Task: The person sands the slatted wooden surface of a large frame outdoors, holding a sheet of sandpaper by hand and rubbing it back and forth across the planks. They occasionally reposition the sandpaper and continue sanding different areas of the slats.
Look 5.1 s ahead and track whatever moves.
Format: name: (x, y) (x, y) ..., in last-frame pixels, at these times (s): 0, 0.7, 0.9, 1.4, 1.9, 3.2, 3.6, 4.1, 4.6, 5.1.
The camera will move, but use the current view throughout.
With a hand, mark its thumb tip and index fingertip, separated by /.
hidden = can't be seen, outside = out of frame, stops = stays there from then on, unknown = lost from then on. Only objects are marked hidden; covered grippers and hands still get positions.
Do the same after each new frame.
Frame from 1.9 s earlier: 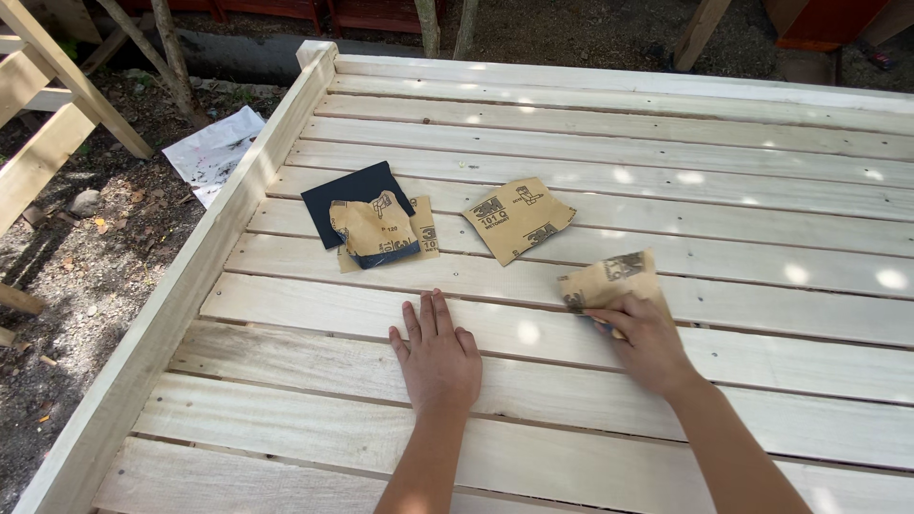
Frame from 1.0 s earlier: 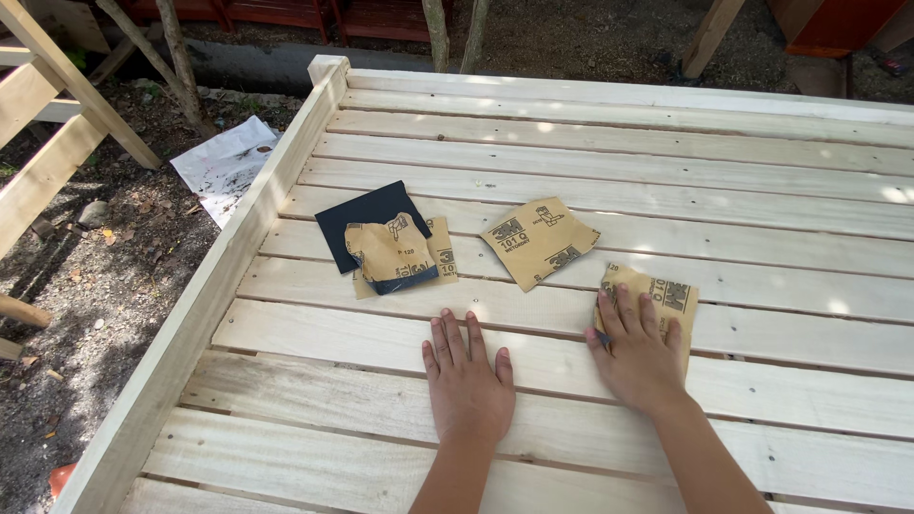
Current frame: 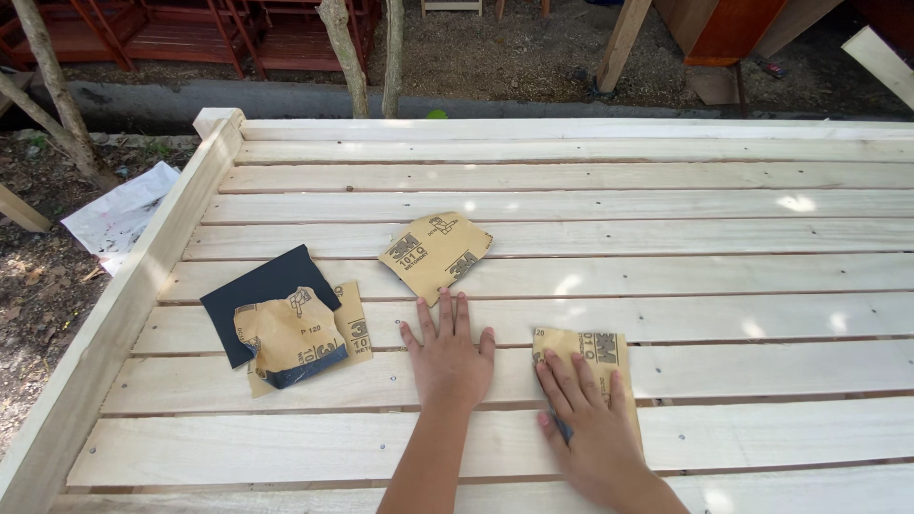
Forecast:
tan sandpaper sheet with folded corner: (584, 385) (603, 356) (629, 390) (632, 377) (611, 273) (586, 249) (625, 396) (600, 278) (619, 293) (649, 397)
left hand: (486, 330)/(457, 292) (484, 318)/(461, 283) (526, 340)/(494, 302) (524, 334)/(494, 296) stops
right hand: (540, 415)/(541, 362) (565, 386)/(561, 335) (582, 421)/(579, 365) (588, 407)/(586, 357) (565, 284)/(571, 250) (536, 256)/(544, 226) (576, 427)/(574, 370) (550, 289)/(563, 253) (564, 307)/(574, 268) (598, 425)/(599, 369)

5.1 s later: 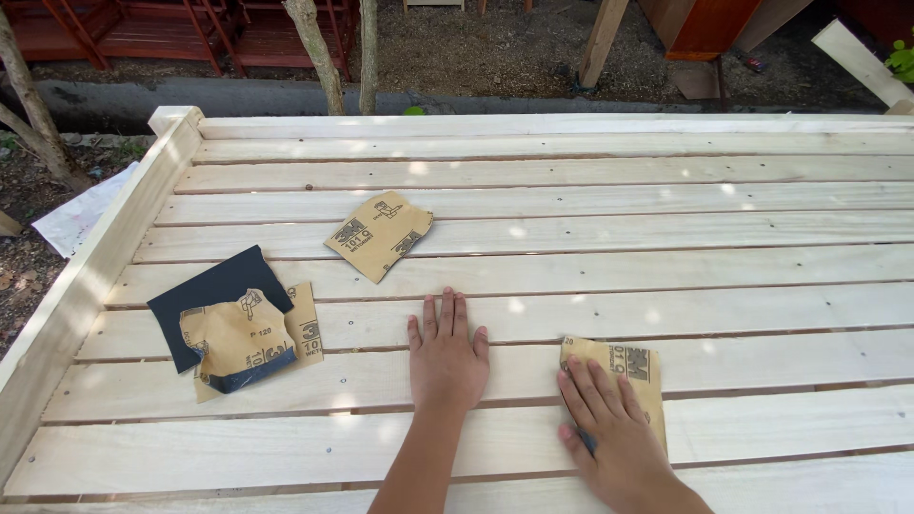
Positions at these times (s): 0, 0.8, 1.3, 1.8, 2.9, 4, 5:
tan sandpaper sheet with folded corner: (611, 393) (569, 375) (535, 241) (551, 396) (547, 277) (529, 294) (532, 379)
left hand: (482, 329)/(456, 293) (477, 329)/(450, 293) (478, 333)/(451, 296) (474, 328)/(452, 294) (475, 334)/(451, 297) (431, 329)/(407, 293) (436, 328)/(411, 292)
right hand: (561, 422)/(563, 366) (518, 408)/(524, 352) (485, 253)/(498, 221) (504, 431)/(501, 374) (496, 293)/(507, 256) (484, 314)/(493, 274) (485, 414)/(489, 357)

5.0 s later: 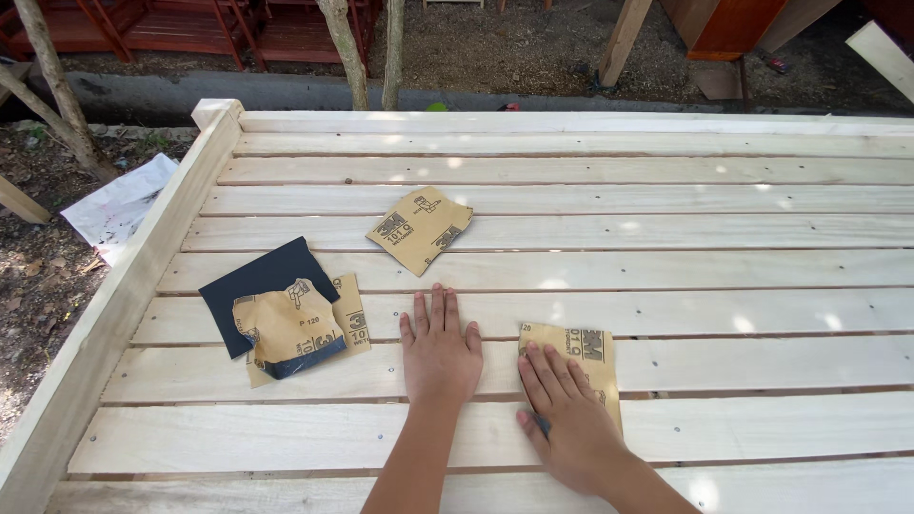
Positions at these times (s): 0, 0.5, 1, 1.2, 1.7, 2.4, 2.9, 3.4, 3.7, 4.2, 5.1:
tan sandpaper sheet with folded corner: (568, 377) (551, 243) (575, 395) (565, 299) (557, 358) (532, 287) (531, 293) (544, 366) (536, 301) (550, 395) (557, 361)
left hand: (472, 325)/(445, 288) (473, 330)/(445, 294) (473, 325)/(447, 289) (475, 329)/(447, 293) (471, 324)/(445, 289) (469, 329)/(444, 292) (473, 331)/(449, 297) (460, 337)/(446, 296) (454, 331)/(437, 295) stops
right hand: (521, 410)/(524, 354) (500, 253)/(516, 220) (522, 424)/(527, 366) (513, 319)/(522, 277) (506, 391)/(513, 335) (482, 304)/(493, 264) (480, 312)/(488, 271) (497, 403)/(499, 349) (485, 323)/(495, 280) (501, 433)/(500, 372) (504, 397)/(513, 340)

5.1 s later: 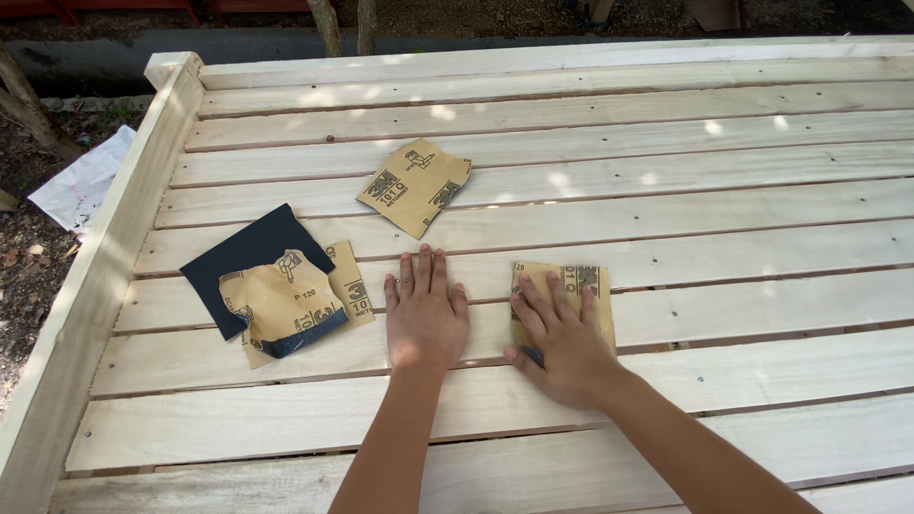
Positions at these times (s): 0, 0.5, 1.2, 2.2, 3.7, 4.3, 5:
tan sandpaper sheet with folded corner: (563, 311) (550, 298) (544, 248) (551, 353) (538, 320) (527, 204) (520, 194)
right hand: (510, 351)/(516, 293) (503, 338)/(505, 282) (493, 276)/(499, 228) (504, 400)/(501, 338) (492, 360)/(497, 306) (472, 221)/(484, 182) (467, 209)/(481, 173)

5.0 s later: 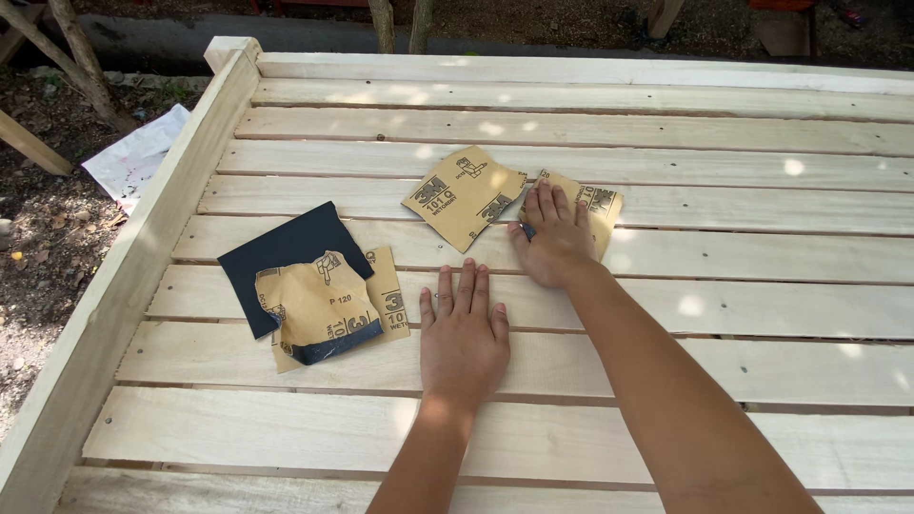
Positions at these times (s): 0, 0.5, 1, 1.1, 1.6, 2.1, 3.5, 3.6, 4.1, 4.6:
tan sandpaper sheet with folded corner: (570, 216) (575, 334) (559, 306) (557, 371) (544, 213) (548, 329) (542, 347) (546, 366) (530, 270) (527, 258)
tan sandpaper sheet with torn edge: (464, 197) (464, 197) (464, 197) (464, 197) (450, 177) (384, 187) stops
left hand: (498, 306)/(479, 266) (500, 311)/(480, 270) (457, 308)/(442, 266) (445, 310)/(428, 268) (449, 305)/(430, 262) (455, 308)/(432, 265) (455, 290)/(434, 250) stops
right hand: (512, 226)/(530, 188) (521, 369)/(522, 312) (503, 334)/(514, 282) (502, 405)/(509, 343) (485, 218)/(503, 178) (490, 360)/(498, 302) (487, 383)/(500, 324) (483, 400)/(494, 335) (472, 289)/(487, 241) (466, 276)/(481, 228)

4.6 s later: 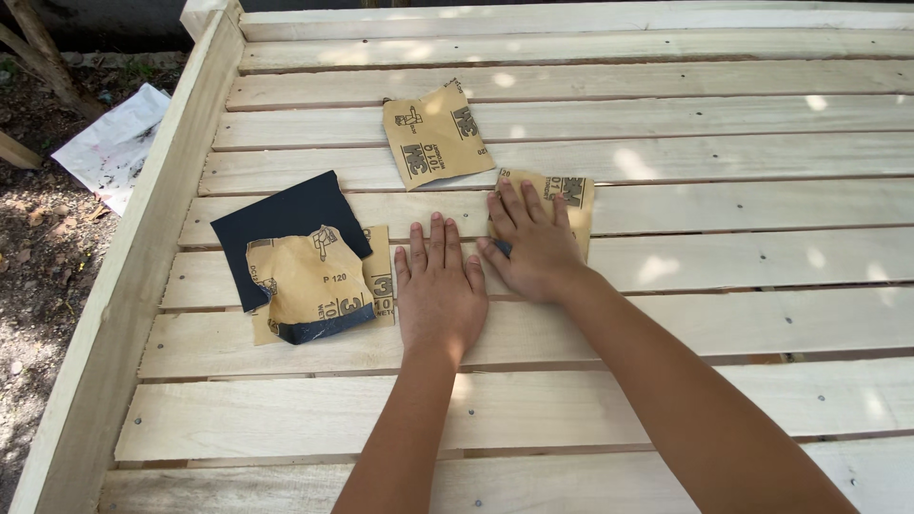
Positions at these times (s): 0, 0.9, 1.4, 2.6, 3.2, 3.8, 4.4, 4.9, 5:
tan sandpaper sheet with folded corner: (543, 218) (534, 176) (541, 318) (513, 209) (527, 292) (523, 252) (525, 229) (514, 194) (510, 199)
left hand: (473, 259)/(449, 221) (467, 255)/(447, 220) (462, 248)/(442, 219) (445, 266)/(447, 244) (447, 261)/(439, 234) (445, 261)/(432, 230) (452, 259)/(432, 226) (456, 252)/(436, 216) (455, 245)/(436, 211)
right hand: (481, 241)/(492, 191) (472, 193)/(486, 148) (489, 360)/(484, 296) (457, 284)/(485, 203) (487, 342)/(485, 279) (473, 282)/(478, 233) (468, 254)/(476, 207) (457, 216)/(467, 172) (456, 219)/(464, 177)

